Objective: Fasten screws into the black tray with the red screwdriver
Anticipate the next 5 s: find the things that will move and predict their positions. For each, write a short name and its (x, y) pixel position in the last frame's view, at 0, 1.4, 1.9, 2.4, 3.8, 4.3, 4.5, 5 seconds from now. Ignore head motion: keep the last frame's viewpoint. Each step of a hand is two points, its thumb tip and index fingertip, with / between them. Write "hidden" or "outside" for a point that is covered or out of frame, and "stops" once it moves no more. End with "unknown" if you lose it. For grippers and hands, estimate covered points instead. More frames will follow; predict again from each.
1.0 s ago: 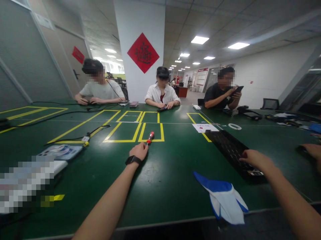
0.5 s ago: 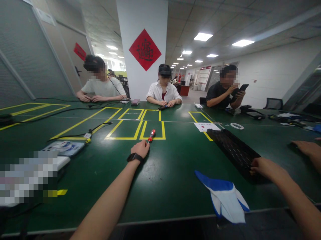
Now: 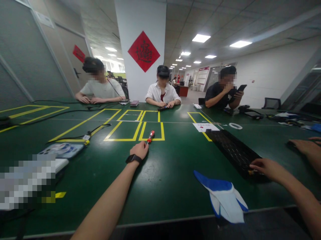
red-handled screwdriver: (150, 137) (151, 137) (151, 137) (151, 138) (151, 137) (144, 133) (144, 131) (190, 136)
black tray: (234, 151) (234, 151) (233, 150) (234, 150) (224, 148) (168, 149) (165, 147) (168, 148)
small brass metal part: (252, 172) hidden (253, 171) (253, 172) (217, 147) (164, 147) stops
left hand: (149, 145)/(146, 148) (149, 144)/(146, 148) (149, 144)/(146, 148) (149, 145)/(146, 148) (150, 145)/(146, 148) (146, 142)/(143, 145) (146, 140)/(144, 143) (164, 136)/(162, 134)

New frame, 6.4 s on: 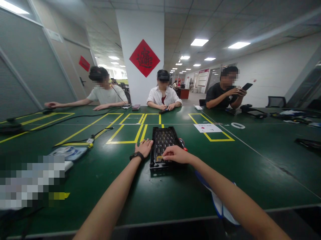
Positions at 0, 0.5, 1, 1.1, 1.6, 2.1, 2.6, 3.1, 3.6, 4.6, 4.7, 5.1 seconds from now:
small brass metal part: (160, 158) (159, 167) stops
left hand: (153, 142)/(152, 141) (153, 144)/(154, 137) (153, 145)/(154, 137) (153, 145)/(154, 138) (153, 145)/(155, 138) (153, 145)/(154, 139) (153, 145)/(155, 145) stops
right hand: (165, 158)/(163, 157) (165, 167)/(163, 164) (165, 167)/(165, 165) (165, 167)/(165, 165) (166, 168)/(163, 163) (164, 168)/(163, 165) (165, 169)/(163, 165) (165, 167)/(164, 165) (164, 167)/(163, 164) (165, 167)/(163, 162) (165, 168)/(162, 162) (165, 167)/(163, 165)

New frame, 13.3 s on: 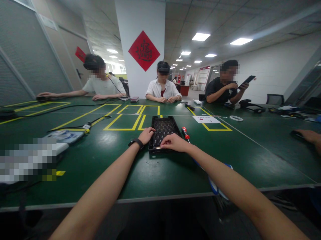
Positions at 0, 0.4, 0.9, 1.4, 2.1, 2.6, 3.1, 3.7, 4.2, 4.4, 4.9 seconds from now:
right hand: (163, 148)/(161, 146) (163, 147)/(161, 146) (163, 148)/(161, 146) (163, 147)/(161, 146) (163, 147)/(161, 146) (163, 147)/(161, 146) (163, 147)/(161, 146) (162, 148)/(161, 146) (163, 147)/(161, 146) (163, 148)/(162, 147) (159, 132)/(160, 131)

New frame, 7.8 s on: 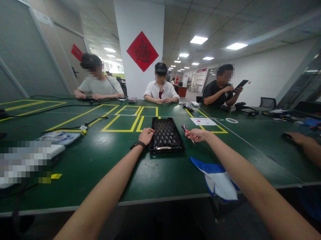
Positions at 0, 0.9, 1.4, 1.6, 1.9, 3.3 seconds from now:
red-handled screwdriver: (187, 131) (169, 117) (168, 117) (167, 115) (169, 118) (166, 116)
left hand: (152, 133)/(154, 132) (164, 143)/(161, 141) (162, 142)/(159, 139) (161, 139)/(162, 140) (163, 141)/(163, 137) (161, 143)/(159, 140)
right hand: (185, 134)/(188, 136) (166, 128)/(162, 128) (162, 131)/(161, 130) (164, 129)/(160, 128) (165, 129)/(162, 129) (163, 132)/(160, 129)

